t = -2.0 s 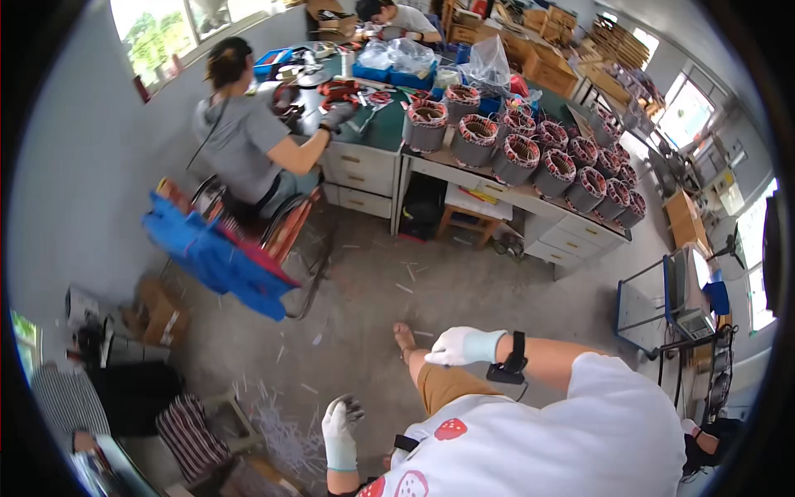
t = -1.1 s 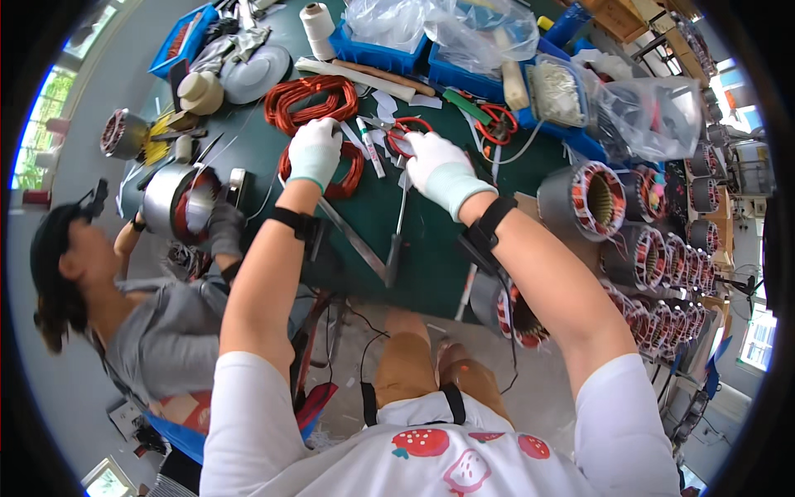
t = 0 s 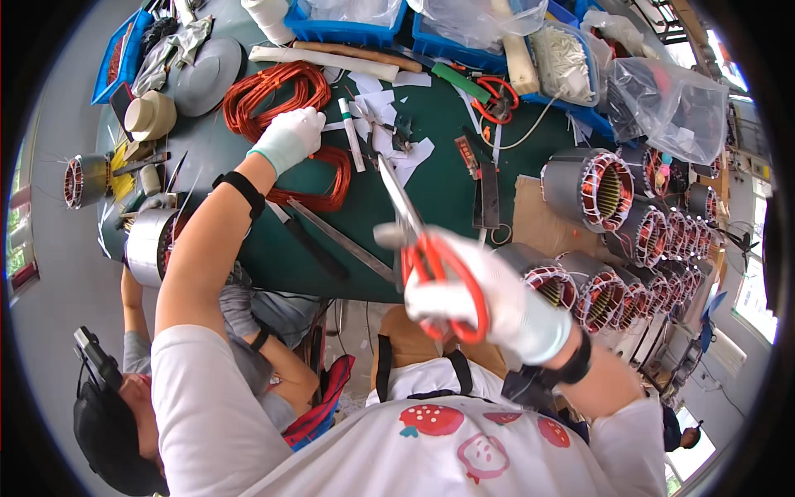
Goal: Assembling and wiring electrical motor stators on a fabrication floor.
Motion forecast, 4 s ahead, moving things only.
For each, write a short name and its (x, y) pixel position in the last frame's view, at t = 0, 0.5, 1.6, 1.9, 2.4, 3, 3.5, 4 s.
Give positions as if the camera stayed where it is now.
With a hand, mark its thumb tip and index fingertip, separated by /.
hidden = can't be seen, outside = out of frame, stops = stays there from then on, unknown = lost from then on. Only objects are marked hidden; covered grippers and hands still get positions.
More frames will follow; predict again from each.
red-handled scissors: (425, 252) (486, 276) (478, 283) (481, 282) (456, 281) (449, 285) (432, 135) (432, 135)
white insulation paper strip: (332, 125) (425, 176) (448, 217) (424, 249) (416, 251) (389, 254) (386, 238) hidden
metal needle-nose pliers: (397, 132) (397, 132) (397, 132) (397, 132) (397, 132) (397, 132) (397, 132) (349, 112)
left hand: (314, 134)/(312, 128) (397, 211)/(401, 205) (420, 252)/(422, 245) (419, 253)/(421, 245) (408, 256)/(413, 252) (389, 265)/(389, 258) (382, 246)/(389, 239) (360, 128)/(344, 123)
right hand: (413, 296)/(389, 239) (468, 294)/(461, 262) (457, 310)/(459, 266) (454, 313)/(461, 268) (435, 306)/(443, 262) (435, 306)/(432, 262) (397, 239)/(395, 219) (438, 296)/(423, 285)

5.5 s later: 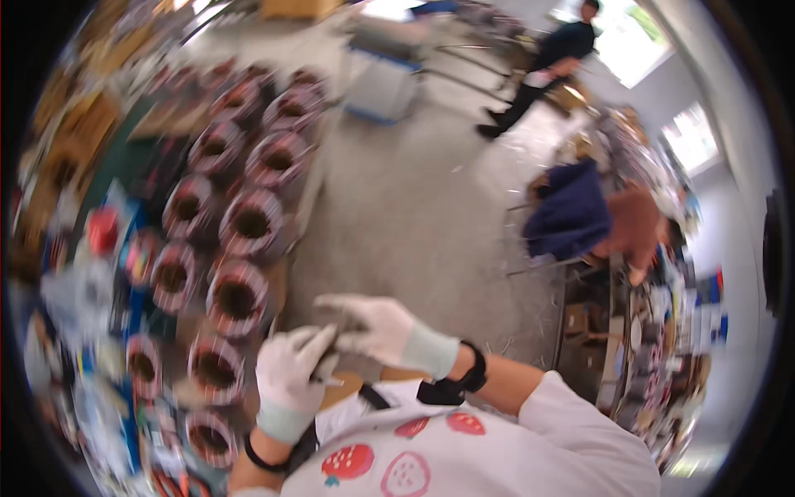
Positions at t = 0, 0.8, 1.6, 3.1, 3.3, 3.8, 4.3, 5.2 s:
metal needle-nose pliers: (328, 360) (517, 129) (507, 47) (495, 11) (493, 18) (514, 27) (506, 23) (500, 15)
left hand: (328, 358)/(330, 331) (519, 125)/(521, 121) (507, 44)/(509, 43) (494, 16)/(497, 15) (492, 17)/(494, 19) (509, 26)/(508, 26) (501, 25)/(504, 25) (498, 20)/(500, 20)
right hand: (344, 342)/(322, 300) (526, 124)/(526, 124) (512, 44)/(512, 44) (511, 22)/(512, 23) (507, 21)/(508, 22) (507, 16)/(505, 16) (515, 24)/(515, 24) (516, 25)/(514, 25)

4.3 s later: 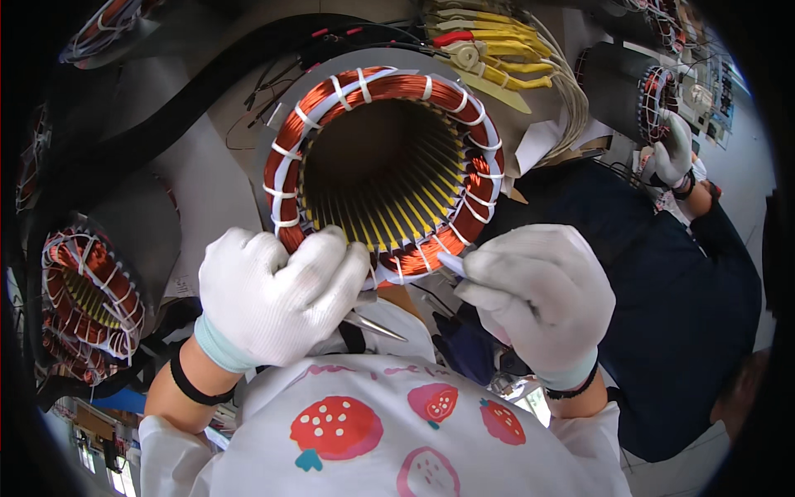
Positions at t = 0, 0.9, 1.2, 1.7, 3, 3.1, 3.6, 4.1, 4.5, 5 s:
white insulation paper strip: (452, 263) (443, 247) hidden hidden hidden (415, 369) (465, 242) hidden hidden hidden
metal needle-nose pliers: (366, 323) (293, 383) (306, 396) (320, 381) (395, 404) (376, 424) (381, 376) (438, 380) (442, 334) (433, 369)
copper-wound motor stator: (383, 171) (405, 179) (405, 179) (405, 179) (405, 179) (405, 179) (400, 181) (420, 186) (420, 144) (415, 174)
left hand: (331, 292)/(353, 255) (293, 328)/(300, 309) (304, 332)/(316, 318) (317, 314)/(327, 295) (369, 364)/(384, 338) (353, 367)/(377, 356) (354, 310)/(382, 297) (391, 335)/(422, 306) (397, 303)/(431, 277) (395, 324)/(428, 297)
right hand: (473, 294)/(475, 269) (476, 293)/(463, 247) (457, 294)/(440, 256) (470, 302)/(452, 264) (413, 383)/(415, 360) (414, 380)/(423, 357) (477, 286)/(478, 258) (499, 260)/(495, 247) (498, 221)/(499, 209) (504, 251)/(505, 229)

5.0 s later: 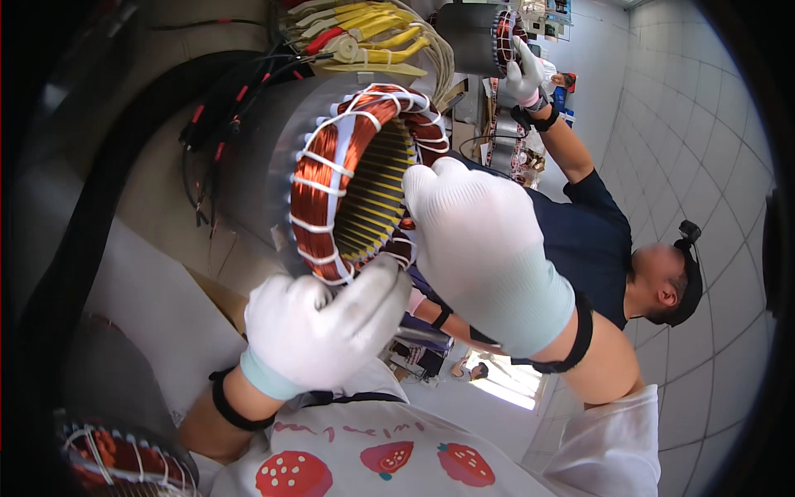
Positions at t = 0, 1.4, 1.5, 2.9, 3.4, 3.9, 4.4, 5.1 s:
white insulation paper strip: hidden hidden hidden (437, 297) (431, 310) (425, 324) (447, 250) hidden
metal needle-nose pliers: (417, 335) (283, 371) (270, 382) (439, 356) (452, 339) (427, 339) (428, 357) (416, 297)
left hand: (364, 315)/(386, 281) (277, 361)/(275, 334) (262, 369)/(263, 344) (416, 339)/(446, 320) (416, 331)/(442, 298) (393, 346)/(410, 314) (387, 327)/(401, 305) (349, 299)/(385, 260)
right hand: (430, 220)/(429, 203) (240, 166)/(228, 162) (233, 181)/(224, 176) (429, 342)/(417, 320) (437, 319)/(416, 295) (439, 327)/(441, 308) (455, 258)/(457, 240) (422, 202)/(423, 191)

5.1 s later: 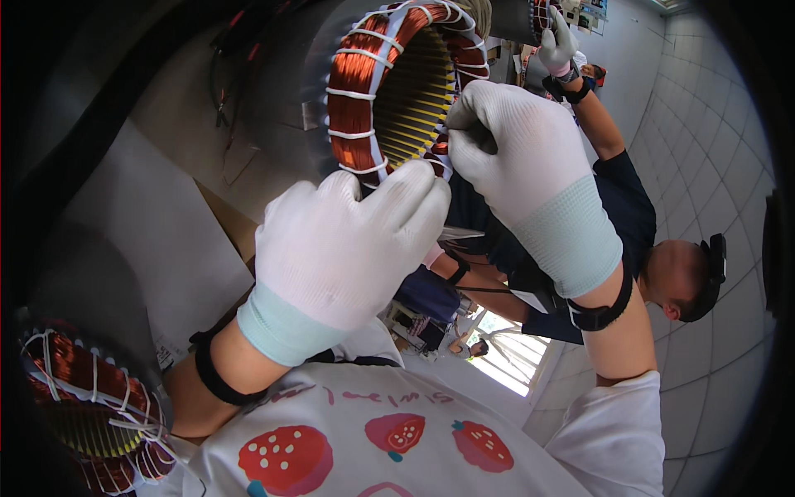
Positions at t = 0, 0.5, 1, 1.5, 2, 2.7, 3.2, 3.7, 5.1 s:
metal needle-nose pliers: (457, 234) (455, 234) (445, 247) (453, 247) (446, 247) (434, 246) (418, 245) (532, 269) hidden
copper-wound motor stator: (379, 97) (375, 95) (365, 98) (379, 97) (379, 98) (382, 95) (387, 95) (387, 95) (418, 105)
left hand: (381, 232)/(425, 189) (382, 232)/(423, 189) (379, 237)/(415, 195) (377, 234)/(418, 197) (377, 234)/(418, 196) (382, 234)/(413, 205) (402, 271)/(426, 234) (489, 273)/(532, 197) (418, 190)/(426, 173)
right hand: (467, 134)/(468, 122) (463, 137)/(462, 127) (451, 147)/(450, 132) (456, 144)/(460, 136) (455, 138)/(464, 131) (450, 146)/(456, 128) (463, 173)/(477, 139) (508, 297)/(476, 241) (488, 192)/(489, 146)

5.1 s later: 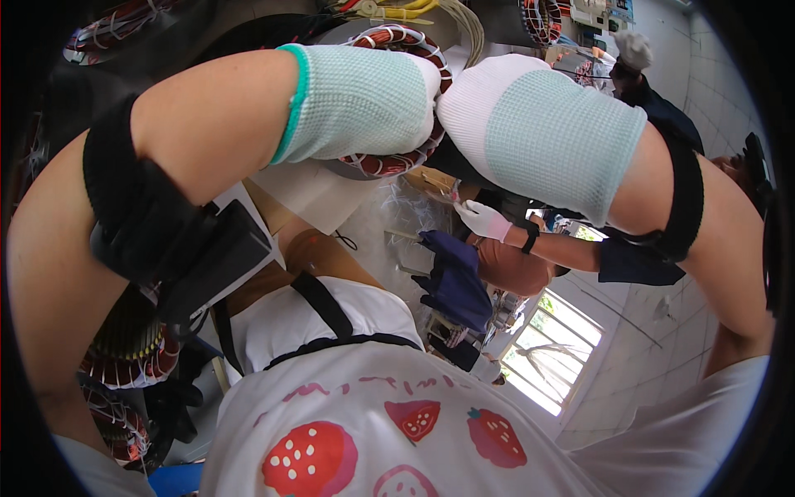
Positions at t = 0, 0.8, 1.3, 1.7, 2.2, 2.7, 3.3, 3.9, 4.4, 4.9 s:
copper-wound motor stator: (385, 99) (374, 62) (377, 71) (387, 65) (365, 67) (382, 71) (381, 70) (370, 101) (369, 93) (330, 145)
left hand: (399, 165)/(414, 156) (384, 105)/(401, 121) (401, 186)/(411, 201) (397, 142)/(403, 143) (379, 148)/(393, 143) (395, 147)/(417, 137) (390, 144)/(419, 137) (359, 138)/(395, 127) (417, 174)/(403, 120) (413, 194)/(390, 179)
right hand: (481, 171)/(476, 131) (486, 156)/(476, 148) (472, 171)/(469, 151) (475, 164)/(469, 150) (476, 166)/(466, 148) (499, 175)/(483, 157) (486, 173)/(473, 155) (512, 108)/(493, 96) (438, 57)/(428, 40) (374, 83)/(359, 74)

